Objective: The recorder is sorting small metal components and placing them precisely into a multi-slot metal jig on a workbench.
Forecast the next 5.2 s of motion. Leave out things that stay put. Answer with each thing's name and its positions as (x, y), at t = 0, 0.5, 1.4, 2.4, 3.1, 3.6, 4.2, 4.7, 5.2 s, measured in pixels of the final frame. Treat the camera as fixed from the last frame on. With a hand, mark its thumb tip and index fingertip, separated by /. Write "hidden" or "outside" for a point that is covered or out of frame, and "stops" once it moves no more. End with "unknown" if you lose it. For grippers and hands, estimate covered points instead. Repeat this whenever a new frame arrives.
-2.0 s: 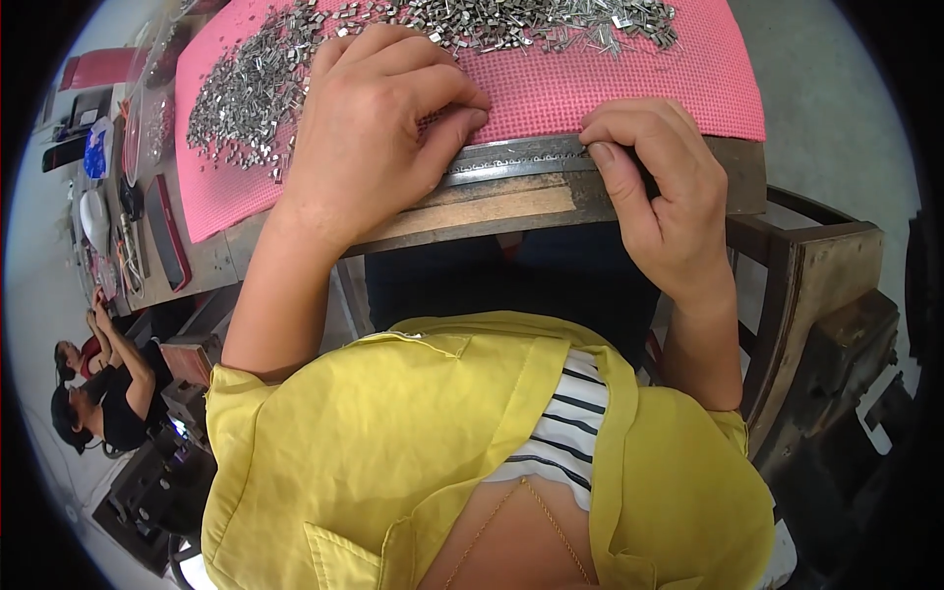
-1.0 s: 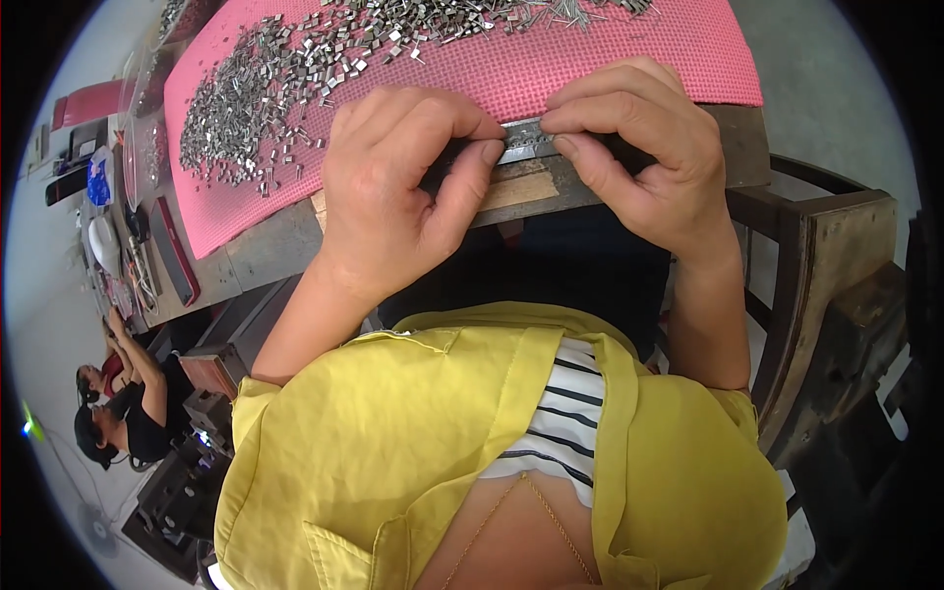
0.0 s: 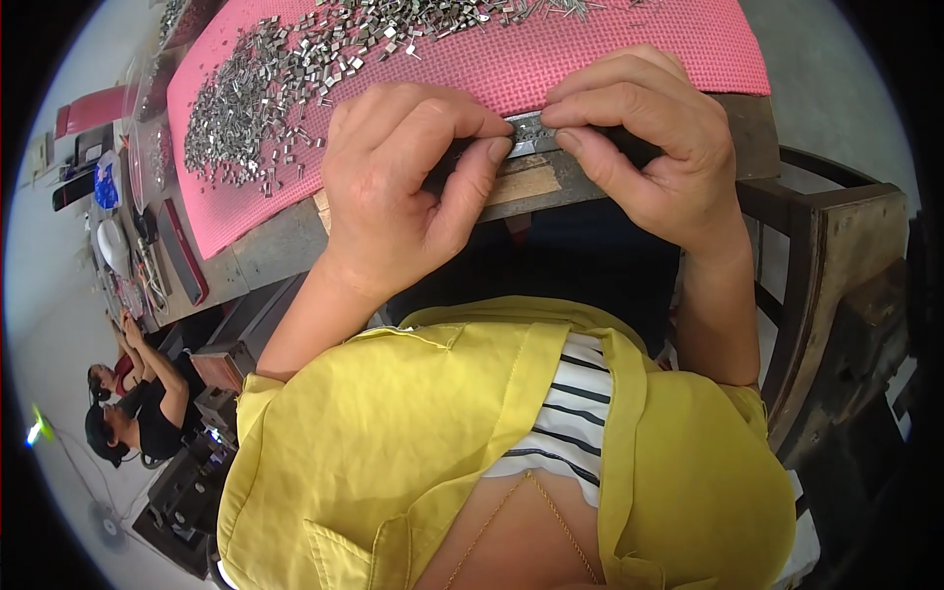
dark slotted metal jig: (509, 136) (507, 135) (486, 142) (486, 142) (507, 131) (510, 131) (523, 132) (480, 140) (452, 140)
left hand: (488, 144)/(488, 136) (480, 142)/(478, 109) (442, 85)/(443, 75) (454, 71)/(452, 63) (503, 125)/(498, 118) (501, 127)/(494, 118) (506, 130)/(503, 121) (375, 124)/(380, 93) (292, 169)/(280, 154)
right hand: (574, 132)/(559, 117) (573, 133)/(567, 119) (503, 19)/(510, 13) (538, 14)/(539, 7) (565, 120)/(570, 112) (546, 123)/(555, 110) (555, 127)/(558, 114) (583, 121)/(566, 100) (467, 100)/(440, 80)

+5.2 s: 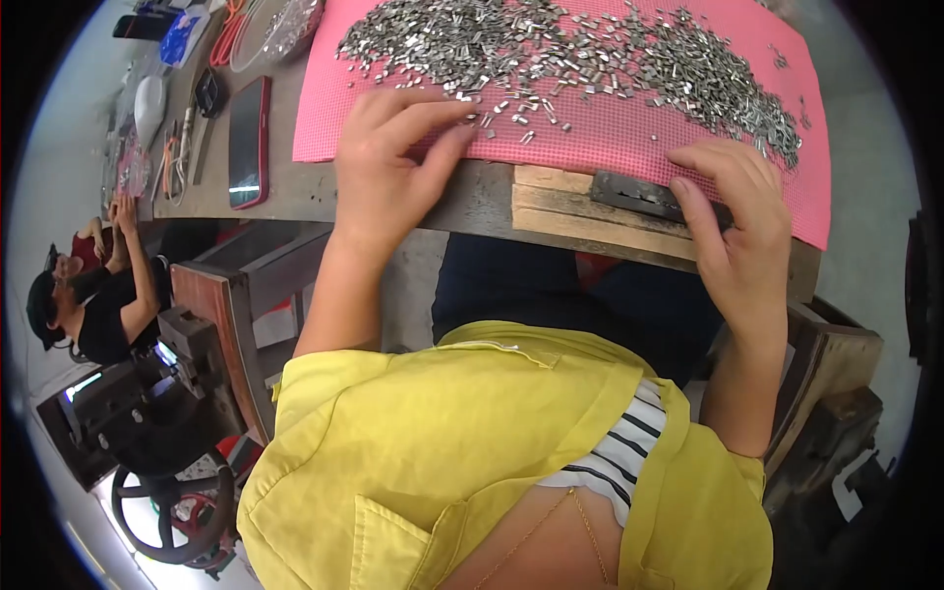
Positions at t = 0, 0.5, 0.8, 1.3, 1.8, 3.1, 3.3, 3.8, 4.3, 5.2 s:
dark slotted metal jig: (661, 201) (710, 220) (710, 220) (651, 202) (649, 203) (661, 204) (651, 202) (635, 200) stops
left hand: (464, 128)/(469, 108) (526, 125)/(528, 112) (544, 153)/(538, 139) (523, 141)/(535, 133) (528, 136)/(527, 128) (630, 199)/(645, 188) (621, 184)/(626, 155) (535, 110)/(530, 101) (551, 148)/(535, 141) (591, 152)/(591, 145)
right hand: (682, 179)/(681, 157) (570, 125)/(566, 125) (594, 112)/(592, 106) (680, 208)/(679, 201) (668, 209)/(672, 200) (697, 204)/(705, 174) (695, 193)/(696, 168) (595, 96)/(591, 89) (595, 109)/(595, 97) (703, 204)/(707, 191)

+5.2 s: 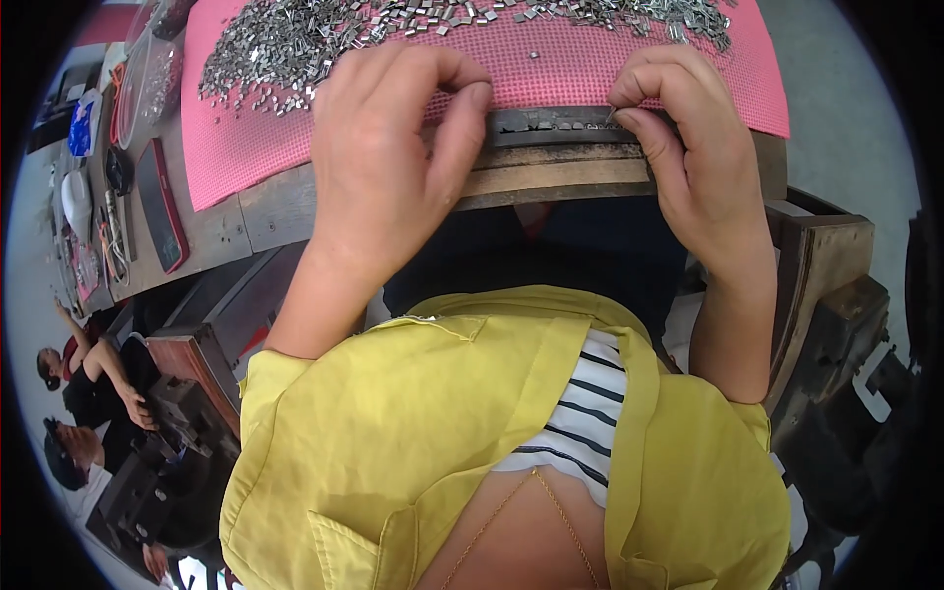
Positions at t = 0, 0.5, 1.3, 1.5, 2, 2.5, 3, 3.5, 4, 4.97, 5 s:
dark slotted metal jig: (558, 127) (583, 124) (595, 132) (590, 123) (525, 124) (525, 124) (573, 127) (567, 128) (563, 124) (612, 123) (614, 124)
left hand: (476, 93)/(470, 86) (558, 126)/(558, 116) (555, 128)/(571, 114) (552, 125)/(561, 90) (366, 101)/(357, 87) (372, 95)/(356, 87) (414, 112)/(408, 98) (396, 124)/(387, 112) (475, 98)/(478, 89) (561, 122)/(577, 113) (560, 124)/(581, 114)
right hand: (632, 112)/(631, 96) (619, 127)/(619, 104) (632, 135)/(621, 115) (631, 124)/(628, 110) (489, 35)/(465, 28) (461, 24)/(453, 24) (656, 112)/(649, 87) (644, 128)/(636, 104) (645, 135)/(618, 113) (691, 126)/(679, 90) (693, 126)/(681, 90)

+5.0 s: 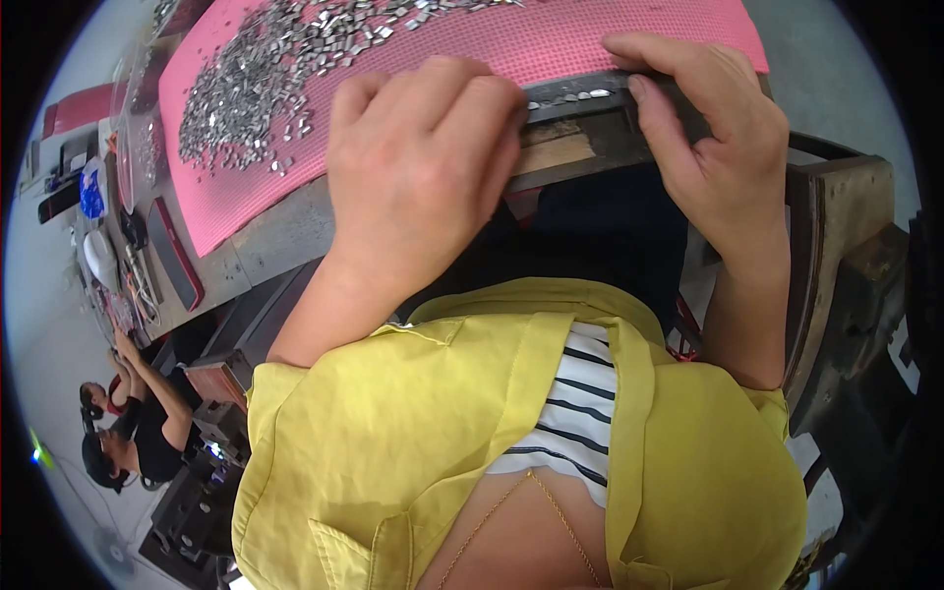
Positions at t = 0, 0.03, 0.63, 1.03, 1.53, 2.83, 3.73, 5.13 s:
dark slotted metal jig: (543, 102) (547, 102) (516, 112) (516, 112) (516, 112) (516, 112) (554, 112) (537, 113)
left hand: (499, 113)/(506, 100) (500, 115)/(512, 100) (334, 115)/(321, 105) (316, 119)/(308, 115) (313, 118)/(307, 116) (420, 73)/(415, 67) (526, 117)/(530, 100) (558, 11)/outside
right hand: (650, 83)/(616, 45) (651, 83)/(618, 44) (662, 73)/(637, 39) (687, 69)/(668, 32) (683, 57)/(676, 32) (613, 83)/(615, 73) (588, 100)/(596, 87) (700, 81)/(683, 69)

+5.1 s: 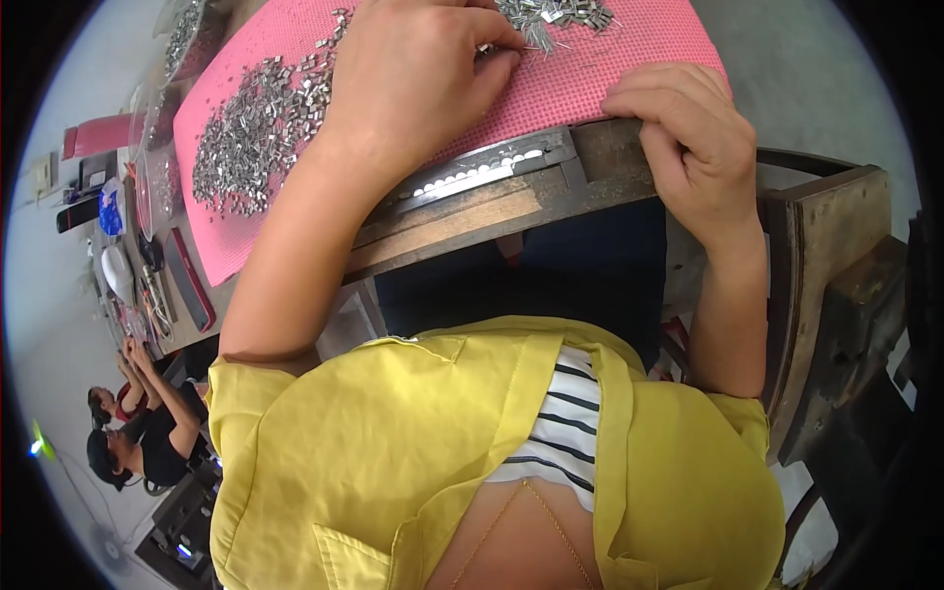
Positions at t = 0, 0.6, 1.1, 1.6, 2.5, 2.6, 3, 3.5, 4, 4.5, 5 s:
dark slotted metal jig: (475, 174) (475, 174) (475, 174) (475, 174) (509, 159) (509, 159) (500, 160) (467, 170) (476, 170) (545, 230) (741, 379)
left hand: (503, 65)/(509, 51) (459, 87)/(456, 66) (444, 108)/(441, 95) (477, 158)/(474, 151) (488, 163)/(479, 152) (489, 163)/(482, 152) (488, 178)/(488, 165) (458, 196)/(447, 123) (466, 201)/(432, 97) (517, 250)/(523, 145) (712, 346)/(811, 342)
right hand: (645, 114)/(621, 107) (586, 65)/(591, 61) (592, 60)/(609, 68) (602, 86)/(609, 81) (533, 144)/(540, 137) (532, 145)/(541, 137) (521, 153)/(530, 141) (542, 172)/(532, 148) (563, 173)/(551, 113) (650, 235)/(612, 207) (714, 445)/(697, 386)

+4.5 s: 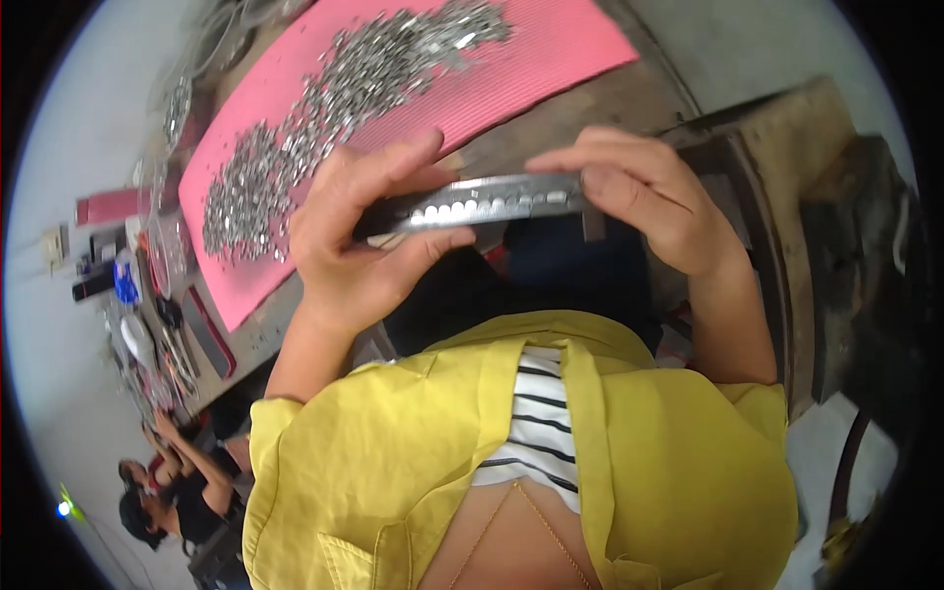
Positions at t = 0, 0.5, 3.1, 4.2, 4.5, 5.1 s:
dark slotted metal jig: (479, 204) (729, 303) (860, 220) (864, 273) (808, 332) (489, 177)
left hand: (470, 233)/(437, 138) (689, 281)/(782, 234) (829, 247)/(868, 132) (859, 257)/(831, 160) (800, 371)/(806, 213) (495, 239)/(487, 165)
right hand: (579, 186)/(544, 177) (731, 388)/(695, 333) unknown

